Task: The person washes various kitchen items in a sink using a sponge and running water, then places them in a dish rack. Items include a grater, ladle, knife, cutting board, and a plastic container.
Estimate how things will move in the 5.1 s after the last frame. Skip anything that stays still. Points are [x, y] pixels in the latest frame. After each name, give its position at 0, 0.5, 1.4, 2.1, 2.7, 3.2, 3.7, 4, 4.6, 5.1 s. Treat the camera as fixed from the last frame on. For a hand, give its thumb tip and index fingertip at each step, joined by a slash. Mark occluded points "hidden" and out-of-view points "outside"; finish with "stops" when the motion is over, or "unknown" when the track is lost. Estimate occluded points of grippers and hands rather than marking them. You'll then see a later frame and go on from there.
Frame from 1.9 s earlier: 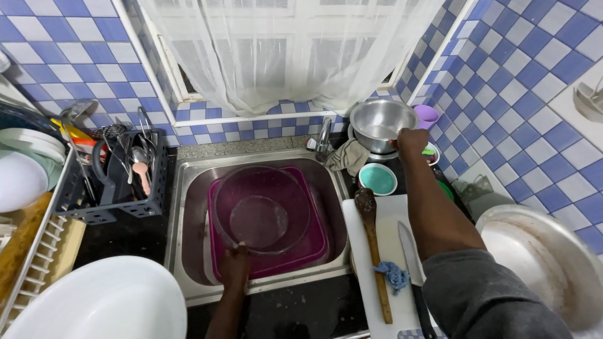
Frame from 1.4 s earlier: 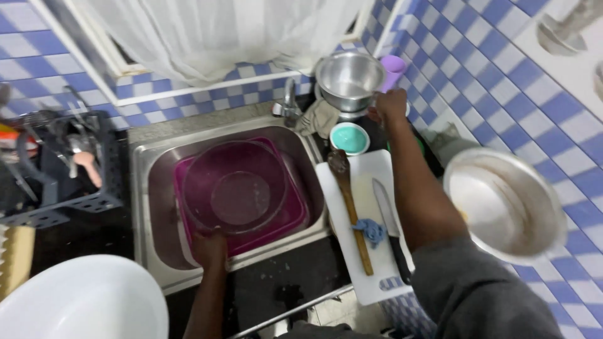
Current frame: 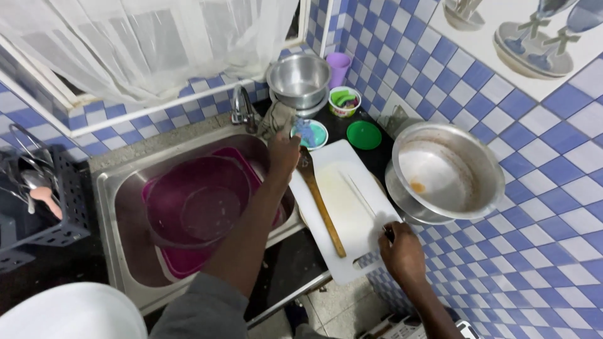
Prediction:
clear plastic bowl: [200, 202] [200, 202] [200, 202] [208, 167] [195, 178] stops
white cutting board: [344, 207] [342, 214] [213, 239] [210, 247] [212, 232] [218, 239] [213, 249] [214, 256] [216, 250] [215, 259]
wooden spoon: [319, 201] [314, 204] [169, 236] [177, 222] [194, 200] [187, 189] [189, 196] [199, 211] [194, 216] [202, 212]
black-handled kitchen knife: [370, 209] [397, 212] [285, 204] hidden hidden hidden hidden hidden hidden hidden
left hand: [297, 138]/[294, 148] [317, 213]/[304, 212] [182, 255]/[170, 239] [176, 238]/[169, 221] [196, 212]/[187, 204] [190, 209]/[186, 199] [168, 210]/[170, 214] [184, 215]/[186, 224] [188, 219]/[188, 226] [189, 226]/[191, 228]
right hand: [385, 237]/[385, 234] [401, 237]/[399, 228] [284, 223]/[285, 231] [237, 213]/[241, 216] [241, 218]/[251, 216] [242, 189]/[234, 185] [225, 208]/[223, 201] [246, 207]/[246, 202] [255, 212]/[256, 215] [251, 202]/[251, 202]

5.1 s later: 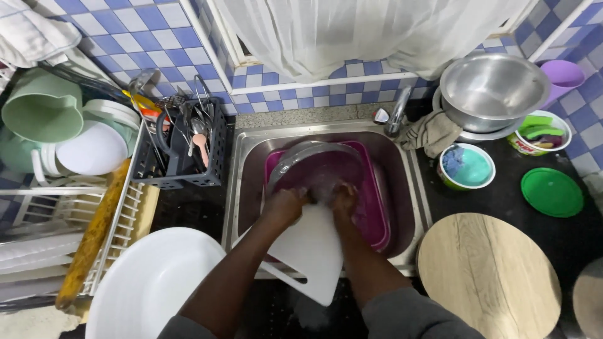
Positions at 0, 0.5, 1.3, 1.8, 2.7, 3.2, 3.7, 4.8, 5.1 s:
white cutting board: [303, 250] [307, 257] [302, 264] stops
wooden spoon: [307, 197] [302, 199] [284, 210] [321, 201] [346, 197] [307, 187] [345, 215] [356, 204] [366, 180]
left hand: [290, 204]/[291, 205] [294, 208]/[292, 208] [297, 200]/[301, 208] [326, 199]/[327, 200] [295, 178]/[302, 182] [331, 193]/[331, 191] [357, 208]/[358, 217] [364, 199]/[368, 194] [368, 193]/[361, 179]
right hand: [350, 191]/[350, 190] [337, 182]/[335, 184] [288, 182]/[289, 180] [328, 213]/[324, 207] [411, 215]/[402, 208] [359, 220]/[350, 215] [391, 115]/[391, 118] [389, 124]/[384, 123] [408, 119]/[403, 117]

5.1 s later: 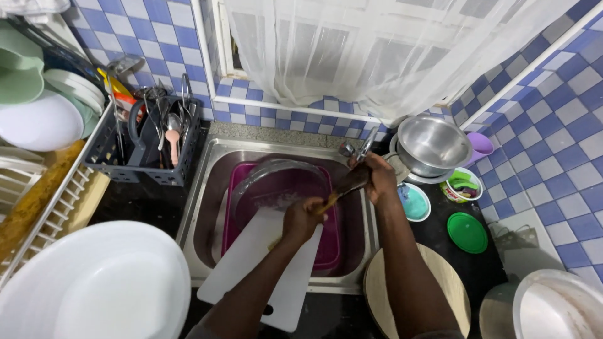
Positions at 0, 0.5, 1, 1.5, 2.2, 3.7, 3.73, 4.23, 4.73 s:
white cutting board: [262, 266] [262, 266] [262, 266] [262, 266] [262, 266] [262, 266] [262, 266] [277, 255] [274, 233]
wooden spoon: [327, 203] [341, 185] [358, 179] [243, 134] [204, 144] [11, 196] stops
left hand: [326, 216]/[321, 202] [335, 194]/[337, 182] [357, 185]/[357, 174] [281, 156]/[278, 147] [244, 157]/[238, 150] [105, 160]/[115, 141] [133, 162]/[136, 151] [263, 284]/[246, 302] [256, 212]/[264, 233]
right hand: [367, 157]/[362, 154] [327, 206]/[333, 200] [334, 206]/[336, 207] [335, 174]/[334, 170] [342, 210]/[345, 208] [346, 224]/[349, 229] [345, 227]/[347, 234] [318, 233]/[329, 236] [315, 227]/[314, 228]

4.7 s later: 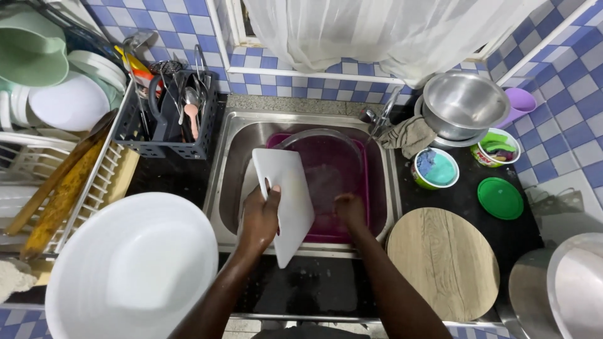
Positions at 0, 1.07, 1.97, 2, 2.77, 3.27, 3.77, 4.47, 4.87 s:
white cutting board: [287, 200] [299, 185] [296, 169] [295, 166] [309, 174] [339, 164] [362, 146] [319, 157] [382, 169]
left hand: [274, 183]/[282, 203] [286, 166]/[285, 161] [286, 146]/[278, 130] [290, 142]/[282, 128] [294, 144]/[296, 147] [327, 149]/[332, 148] [290, 143]/[291, 140] [262, 143]/[261, 140] [320, 150]/[310, 148]
right hand: [336, 199]/[335, 199] [331, 220]/[334, 210] [329, 140]/[326, 138] [322, 138]/[318, 132] [347, 173]/[342, 168] [340, 170]/[338, 158] [425, 181]/[422, 165] [393, 174]/[390, 169] [456, 188]/[458, 183]

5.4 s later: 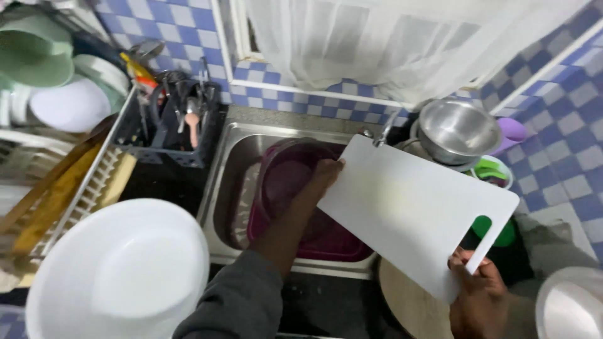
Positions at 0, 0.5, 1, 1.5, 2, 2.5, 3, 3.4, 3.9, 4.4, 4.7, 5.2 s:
white cutting board: [413, 209] [369, 204] [367, 179] [310, 154] [264, 156] [254, 149] [258, 145] [300, 144] outside outside outside outside
left hand: [343, 160]/[338, 170] [298, 148]/[302, 153] [283, 149]/[287, 149] [251, 138]/[247, 136] [224, 168]/[229, 169] [205, 164]/[213, 160] [193, 155]/[199, 150] [185, 151]/[197, 151] [126, 84]/[140, 68] outside outside outside
right hand: [452, 258]/[459, 257] [446, 244]/[428, 244] [434, 219]/[433, 213] [366, 187]/[364, 185] [362, 133]/[360, 140] [365, 139]/[371, 146] [343, 145]/[337, 113] [393, 138]/[354, 117] outside outside outside outside

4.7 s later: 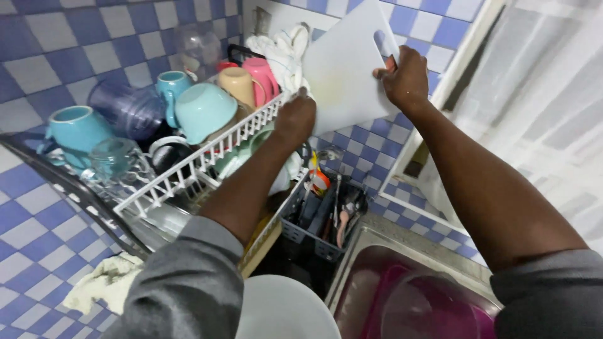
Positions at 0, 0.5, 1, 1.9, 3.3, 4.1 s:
clear plastic bowl: [438, 309] [438, 309] [434, 314] [428, 321] outside outside
white cutting board: [347, 73] [326, 91] [303, 118] hidden hidden hidden
white dish towel: [285, 57] [275, 39] [280, 57] hidden hidden hidden
left hand: [300, 117]/[305, 107] [286, 53]/[297, 45] [245, 31]/[258, 23] [423, 175]/[423, 175] [399, 308]/[388, 314] [402, 316]/[400, 300]
right hand: [376, 73]/[395, 71] [340, 88]/[351, 80] [312, 99]/[305, 87] [459, 330]/[455, 326] outside outside

